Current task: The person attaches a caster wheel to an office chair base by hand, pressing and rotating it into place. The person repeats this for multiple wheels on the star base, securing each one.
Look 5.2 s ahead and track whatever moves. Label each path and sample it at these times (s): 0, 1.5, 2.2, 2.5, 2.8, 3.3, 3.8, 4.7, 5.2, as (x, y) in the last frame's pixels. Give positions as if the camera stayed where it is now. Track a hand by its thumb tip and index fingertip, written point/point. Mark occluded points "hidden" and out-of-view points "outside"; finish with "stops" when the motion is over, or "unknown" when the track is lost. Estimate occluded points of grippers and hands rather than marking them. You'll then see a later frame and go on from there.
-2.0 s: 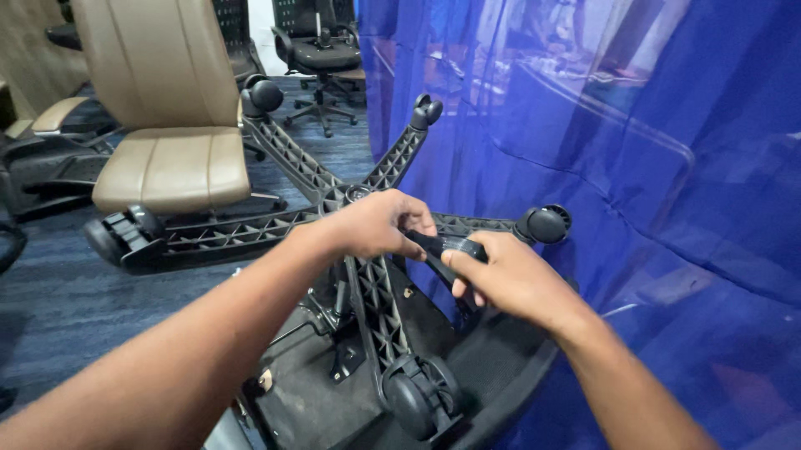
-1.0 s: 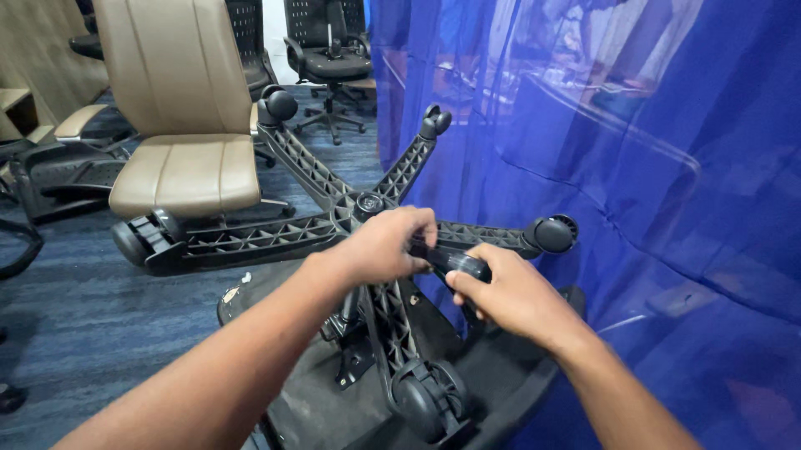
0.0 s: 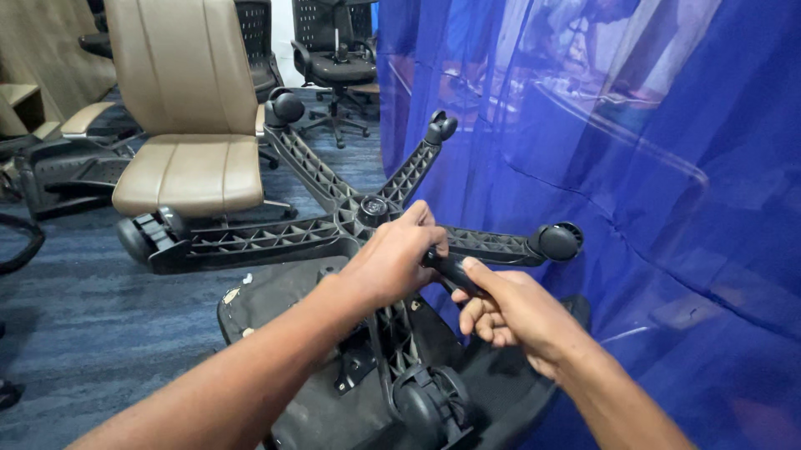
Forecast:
black-handled screwdriver: (444, 265) (442, 271) (449, 263) (444, 257) (447, 250) (448, 241) (444, 247) stops
left hand: (430, 276)/(435, 252) (434, 288)/(438, 262) (430, 287)/(447, 254) (434, 276)/(432, 245) (435, 269)/(436, 240) (451, 263)/(439, 229) (438, 278)/(429, 238) (439, 267)/(442, 238) (435, 262)/(439, 241)
right hand: (471, 264)/(460, 301) (464, 281)/(468, 286) (468, 271)/(471, 287) (463, 266)/(466, 283) (465, 251)/(466, 276) (475, 223)/(471, 260) (470, 241)/(482, 274) (468, 250)/(474, 249) (463, 254)/(465, 247)

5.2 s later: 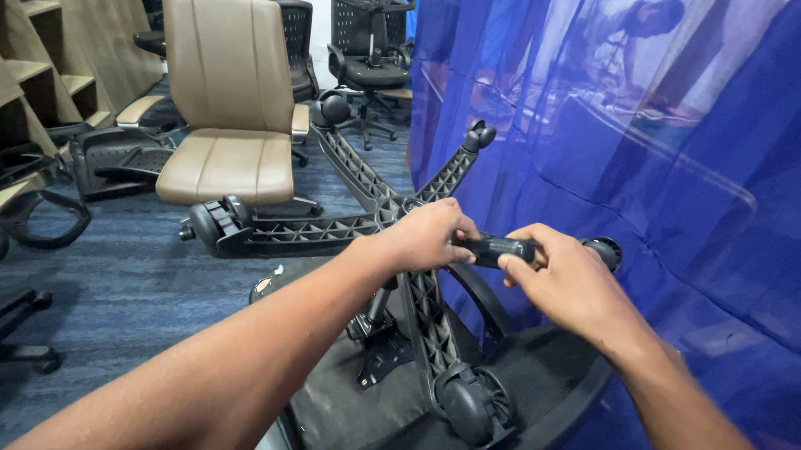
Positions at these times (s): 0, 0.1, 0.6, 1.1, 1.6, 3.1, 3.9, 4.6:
right hand: (507, 257)/(507, 251) (505, 242)/(517, 274) (507, 250)/(515, 264) (506, 270)/(503, 263) (494, 265)/(501, 264) (504, 276)/(515, 285) (502, 277)/(512, 278) (510, 281)/(524, 268)

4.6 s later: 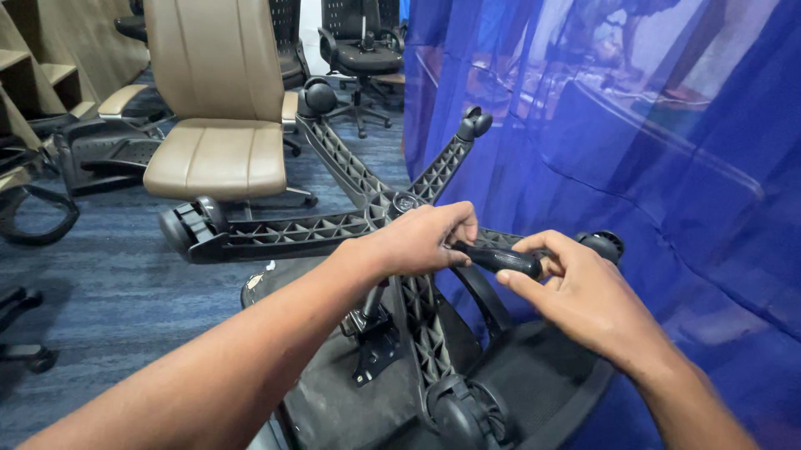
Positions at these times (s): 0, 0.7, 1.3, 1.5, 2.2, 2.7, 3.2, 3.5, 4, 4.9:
black-handled screwdriver: (481, 254) (472, 251) (467, 261) (472, 256) (488, 241) (492, 247) (496, 260) (500, 252) (504, 259) (496, 255)
left hand: (463, 266)/(462, 238) (461, 265)/(465, 243) (449, 274)/(455, 247) (459, 269)/(464, 242) (475, 255)/(476, 231) (478, 258)/(476, 227) (472, 264)/(476, 238) (492, 268)/(490, 240) (497, 276)/(498, 250) (490, 274)/(488, 235)
right hand: (504, 275)/(518, 261) (495, 260)/(500, 280) (492, 270)/(494, 278) (500, 283)/(506, 265) (511, 236)/(517, 267) (514, 234)/(516, 274) (526, 252)/(509, 291) (535, 277)/(533, 248) (533, 279)/(546, 259) (523, 259)/(532, 266)

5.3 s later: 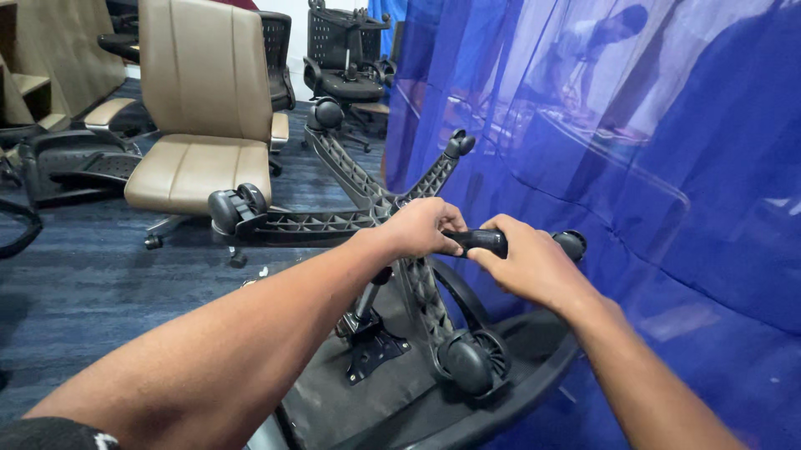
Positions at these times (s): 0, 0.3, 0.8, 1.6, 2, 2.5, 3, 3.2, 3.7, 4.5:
black-handled screwdriver: (466, 239) (448, 253) (492, 219) (427, 243) (404, 278) (397, 275) (467, 279) (454, 291) (345, 328) (273, 281)
left hand: (458, 257)/(460, 235) (443, 268)/(455, 232) (449, 301)/(433, 282) (335, 266)/(359, 250) (310, 245)/(338, 236) (293, 215)/(302, 203) (306, 221)/(303, 215) (301, 223)/(301, 216) (327, 220)/(318, 193) (307, 264)/(321, 210)
right hand: (476, 251)/(487, 245) (458, 248)/(456, 287) (519, 217)/(516, 251) (462, 249)/(464, 256) (442, 277)/(435, 296) (436, 282)/(427, 293) (498, 294)/(493, 290) (484, 314)/(488, 308) (371, 363)/(383, 344) (281, 320)/(300, 322)

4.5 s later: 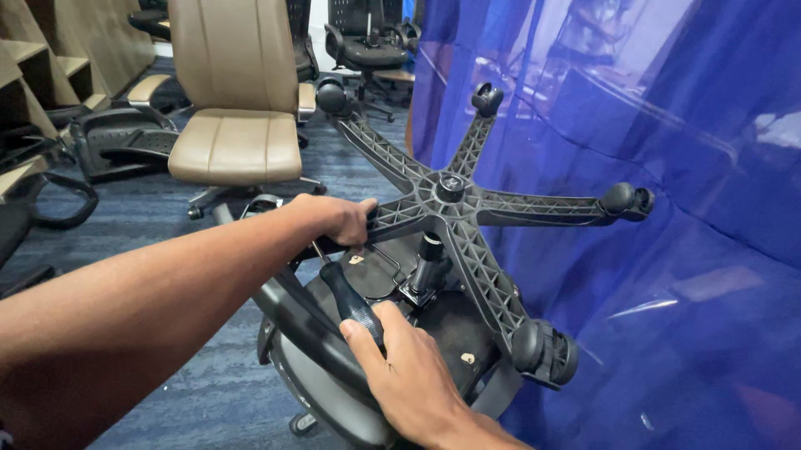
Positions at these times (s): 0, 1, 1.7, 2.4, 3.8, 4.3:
black-handled screwdriver: (338, 283) (335, 267) (428, 245) (407, 243) (505, 234) (486, 236)
upturned black office chair with star base: (446, 200) (468, 217) (452, 200) (447, 201) (424, 211) (447, 213)
left hand: (361, 255)/(373, 197) (374, 225)/(384, 187) (254, 258)/(207, 197) (232, 235)/(224, 192) (325, 214)/(328, 173) (417, 249)/(418, 223)
right hand: (350, 327)/(365, 326) (351, 295)/(359, 316) (455, 270)/(445, 275) (442, 277)/(440, 254) (527, 241)/(523, 224) (522, 247)/(521, 223)

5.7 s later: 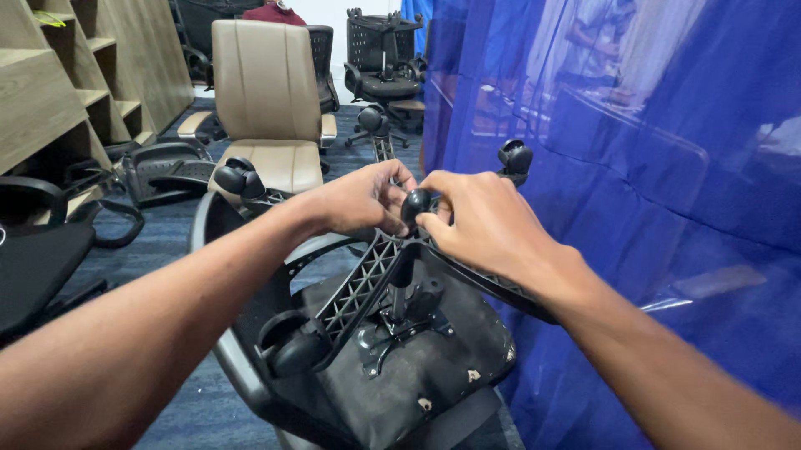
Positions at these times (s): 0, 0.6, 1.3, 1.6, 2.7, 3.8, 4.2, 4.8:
black-handled screwdriver: (417, 204) (418, 193) (436, 218) (438, 242) (426, 200) (443, 223) (436, 228) (427, 208)
left hand: (404, 233)/(413, 194) (423, 225)/(414, 194) (429, 254)/(428, 223) (434, 277)/(432, 237) (425, 228)/(421, 198) (441, 261)/(429, 217) (428, 255)/(431, 231) (421, 244)/(431, 215)
right hand: (423, 218)/(426, 195) (403, 205)/(433, 190) (417, 234)/(445, 210) (416, 252)/(452, 246) (406, 209)/(448, 207) (424, 239)/(459, 228) (441, 245)/(426, 219) (424, 219)/(416, 199)

